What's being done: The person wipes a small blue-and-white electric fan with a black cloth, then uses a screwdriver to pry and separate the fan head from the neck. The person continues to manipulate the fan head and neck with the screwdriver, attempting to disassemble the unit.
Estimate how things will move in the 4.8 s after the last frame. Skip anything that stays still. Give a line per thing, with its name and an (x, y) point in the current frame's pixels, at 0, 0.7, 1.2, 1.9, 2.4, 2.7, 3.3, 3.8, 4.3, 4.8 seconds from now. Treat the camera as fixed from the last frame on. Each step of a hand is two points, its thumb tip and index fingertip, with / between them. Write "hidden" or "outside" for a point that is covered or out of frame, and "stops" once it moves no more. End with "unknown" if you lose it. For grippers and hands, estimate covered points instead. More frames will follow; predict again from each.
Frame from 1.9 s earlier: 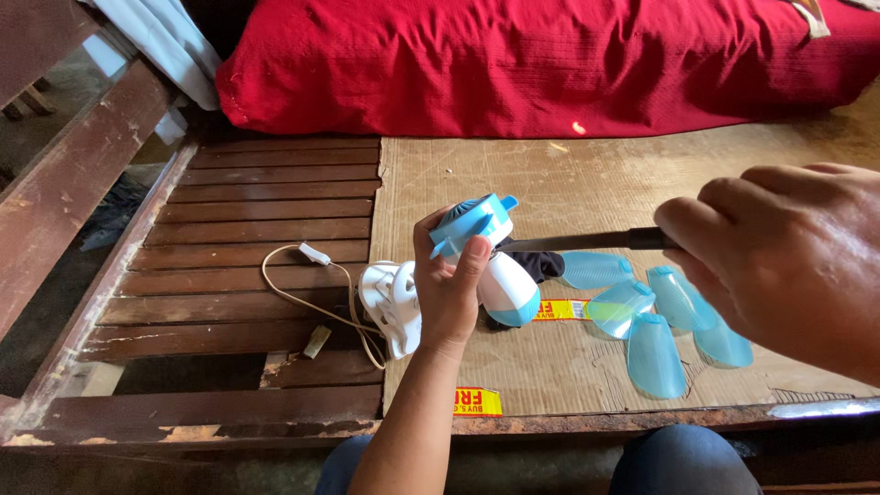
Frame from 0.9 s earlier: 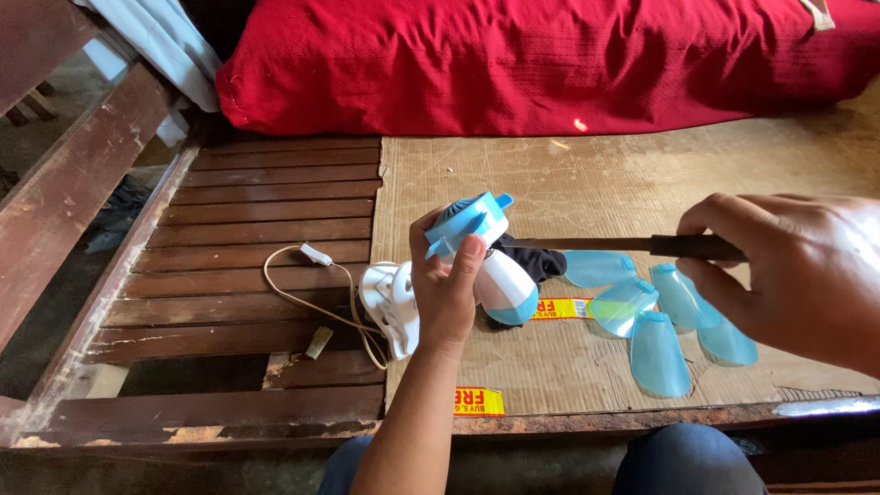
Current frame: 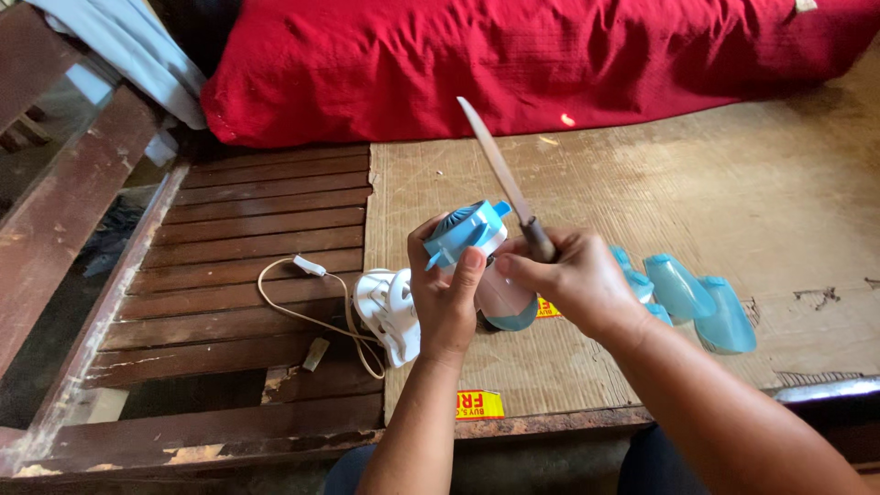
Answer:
small blue-and-white electric fan: (488, 272) (490, 274) (457, 273) (439, 276) (439, 272) (437, 273) (442, 274) (453, 275) (494, 284) (498, 274)
knife with a dark wooden handle: (514, 199) (544, 193) (567, 236) (529, 285) (518, 280) (494, 235) (500, 279) (514, 295) (555, 317) (555, 317)
black cloth: (521, 262) (521, 262) (521, 262) (521, 262) (521, 263) (502, 229) (507, 222) stops
left hand: (475, 251)/(448, 219) (472, 256)/(449, 219) (418, 251)/(436, 228) (368, 238)/(449, 237) (369, 229)/(453, 231) (367, 234)/(450, 232) (373, 230)/(455, 229) (388, 235)/(468, 236) (492, 271)/(496, 241) (507, 287)/(515, 299)
right hand: (507, 261)/(505, 259) (524, 256)/(526, 266) (541, 279)/(543, 283) (547, 320)/(560, 321) (518, 313)/(520, 315) (482, 267)/(487, 274) (512, 312)/(524, 311) (531, 313)/(542, 290) (508, 229)/(480, 208) (518, 209)/(495, 198)

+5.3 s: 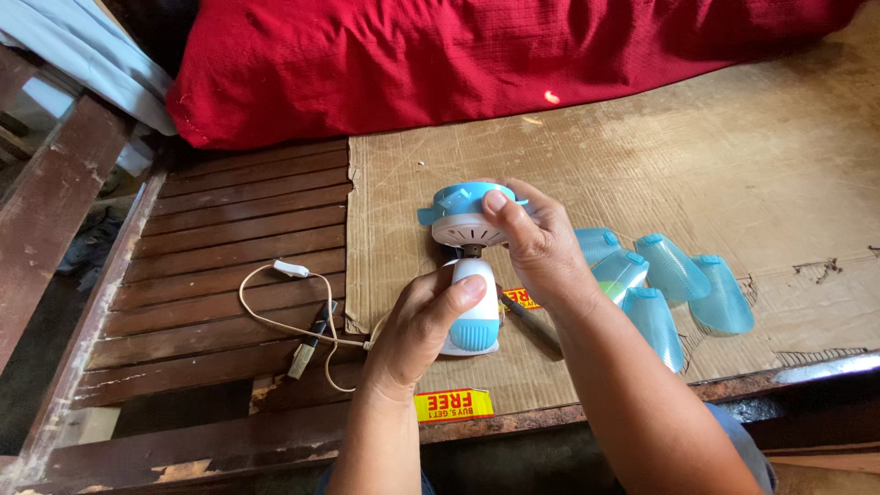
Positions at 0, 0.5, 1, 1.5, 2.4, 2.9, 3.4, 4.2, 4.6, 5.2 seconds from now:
small blue-and-white electric fan: (470, 269) (464, 275) (454, 283) (462, 267) (449, 261) (468, 248) (445, 259) (429, 272) (431, 272) (422, 268)
left hand: (474, 281)/(492, 292) (457, 288)/(489, 291) (439, 298)/(482, 298) (477, 302)/(468, 268) (445, 295)/(450, 258) (475, 286)/(461, 239) (399, 274)/(416, 237) (394, 263)/(399, 253) (395, 268)/(401, 257) (378, 261)/(395, 251)
right hand: (492, 198)/(472, 194) (500, 215)/(470, 194) (494, 233)/(469, 199) (492, 219)/(484, 183) (485, 243)/(482, 191) (517, 234)/(518, 189) (478, 300)/(494, 203) (480, 323)/(489, 233) (482, 321)/(489, 230) (484, 326)/(480, 246)

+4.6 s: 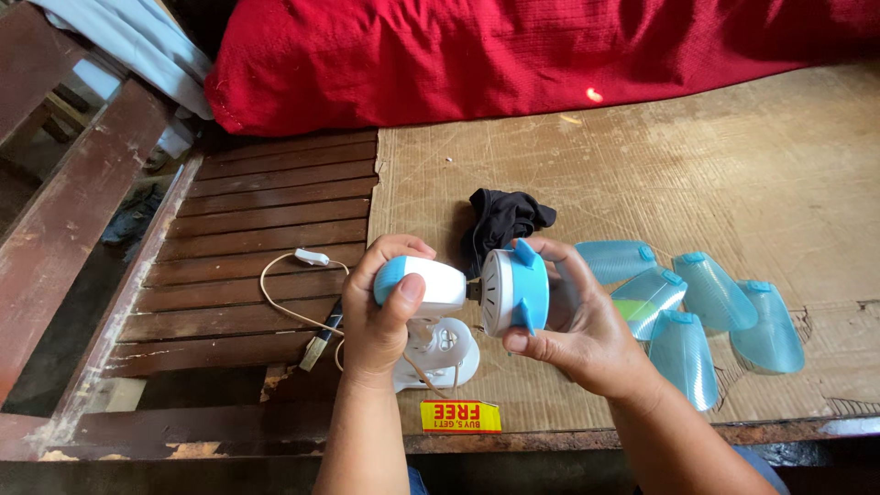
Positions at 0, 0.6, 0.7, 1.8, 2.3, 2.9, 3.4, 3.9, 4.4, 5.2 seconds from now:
small blue-and-white electric fan: (454, 286) (444, 281) (446, 282) (472, 276) (485, 279) (524, 275) (529, 274) (511, 276) (493, 286) (503, 255)
left hand: (415, 282)/(423, 267) (397, 274)/(417, 260) (399, 274)/(420, 259) (432, 312)/(461, 228) (473, 355)/(467, 227) (532, 360)/(482, 217) (544, 362)/(484, 210) (500, 329)/(478, 224) (433, 273)/(472, 235) (510, 329)/(503, 300)
right hand: (505, 345)/(520, 243) (507, 349)/(508, 262) (508, 344)/(512, 251) (544, 271)/(535, 235) (528, 287)/(516, 248) (554, 263)/(531, 237) (559, 265)/(536, 242) (546, 271)/(522, 255) (543, 272)/(536, 265) (556, 255)/(559, 256)

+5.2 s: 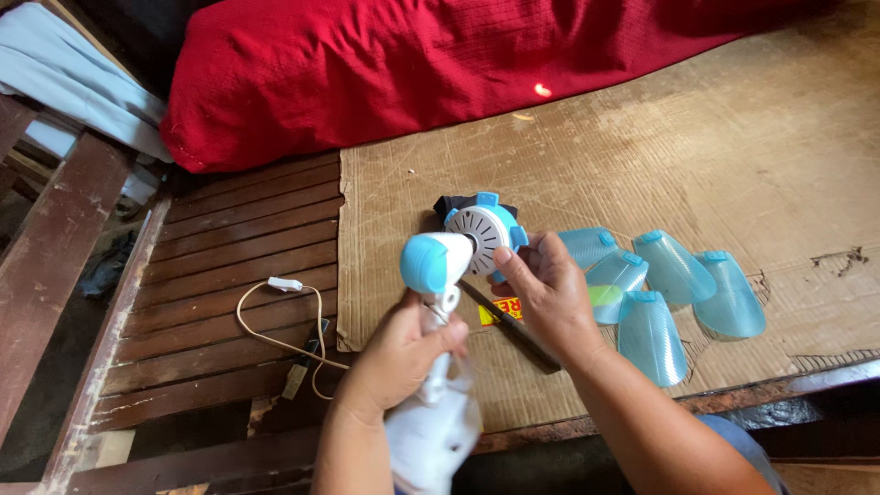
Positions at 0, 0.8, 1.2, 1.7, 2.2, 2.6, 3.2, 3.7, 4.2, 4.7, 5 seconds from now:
small blue-and-white electric fan: (451, 257) (421, 316) (439, 338) (441, 330) (439, 333) (440, 357) (446, 374) (449, 365) (450, 363) stops
knife with a dark wooden handle: (509, 326) (509, 326) (509, 326) (509, 326) (493, 314) (506, 278) (469, 305) (391, 345) (375, 347) (384, 350) (387, 344)
left hand: (463, 327)/(458, 300) (416, 344)/(393, 322) (426, 356)/(428, 325) (427, 350)/(430, 292) (429, 358)/(421, 327) (436, 377)/(427, 353) (420, 392)/(437, 366) (425, 378)/(436, 371) (432, 377)/(436, 368) (437, 378)/(438, 369) (442, 379)/(439, 365)
right hand: (500, 251)/(507, 251) (459, 340)/(472, 311) (473, 393)/(481, 354) (487, 402)/(487, 374) (538, 350)/(535, 315) (550, 297)/(554, 277) (555, 295)/(571, 262) (500, 334)/(515, 294) (480, 336)/(497, 300) (496, 351)/(494, 307) (473, 339)/(500, 296)

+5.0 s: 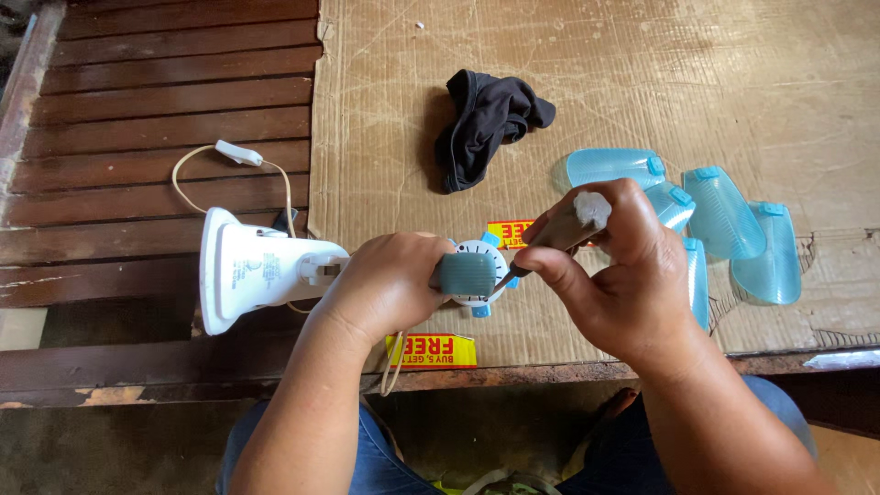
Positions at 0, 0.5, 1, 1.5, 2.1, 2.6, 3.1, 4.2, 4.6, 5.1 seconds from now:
small blue-and-white electric fan: (465, 272) (464, 269) (459, 263) (457, 256) (456, 259) (455, 258) (456, 259) (464, 270) (466, 268) (445, 231)
knife with a dark wooden handle: (536, 249) (544, 251) (552, 231) (542, 241) (545, 221) (545, 217) (546, 223) (565, 256) (593, 222) (605, 211)
left hand: (449, 292)/(447, 277) (441, 284)/(454, 280) (440, 280)/(438, 275) (436, 277)/(440, 271) (439, 275)/(437, 267) (436, 275)/(434, 270) (439, 277)/(439, 269) (449, 280)/(443, 280) (464, 302)/(446, 279) (453, 266)/(441, 228)
right hand: (519, 254)/(565, 207) (521, 254)/(581, 216) (536, 225)/(595, 203) (526, 256)/(559, 219) (538, 221)/(566, 191) (535, 218)/(564, 202) (528, 229)/(558, 208) (533, 268)/(580, 240) (553, 233)/(592, 211) (583, 190)/(610, 188)

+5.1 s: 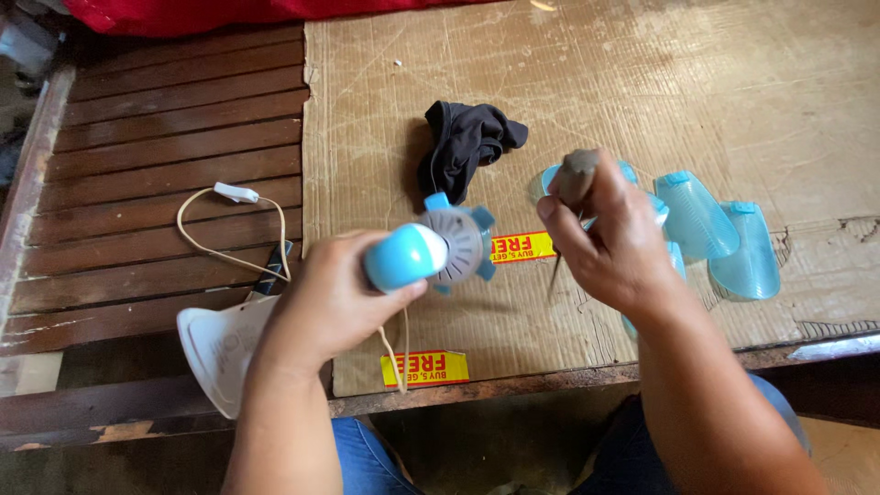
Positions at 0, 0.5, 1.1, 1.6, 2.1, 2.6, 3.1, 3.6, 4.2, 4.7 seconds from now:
small blue-and-white electric fan: (419, 253) (352, 185) (327, 180) (346, 190) (408, 223) (388, 193) (435, 222) (424, 217) (423, 216) (408, 215)
knife with a dark wooden handle: (565, 220) (557, 274) (547, 260) (543, 262) (535, 200) (555, 203) (551, 207) (544, 183) (541, 183) (527, 188)
left hand: (429, 286)/(416, 251) (380, 224)/(361, 181) (365, 210)/(353, 190) (385, 219)/(374, 201) (432, 265)/(422, 223) (407, 253)/(403, 189) (435, 274)/(434, 211) (426, 273)/(421, 208) (421, 261)/(417, 203) (348, 206)/(449, 233)
right hand: (543, 203)/(567, 199) (495, 251)/(493, 244) (487, 252)/(481, 238) (485, 254)/(489, 238) (510, 208)/(524, 214) (515, 220)/(513, 215) (512, 206)/(508, 151) (502, 185)/(492, 136) (500, 184)/(490, 138) (487, 189)/(477, 137)

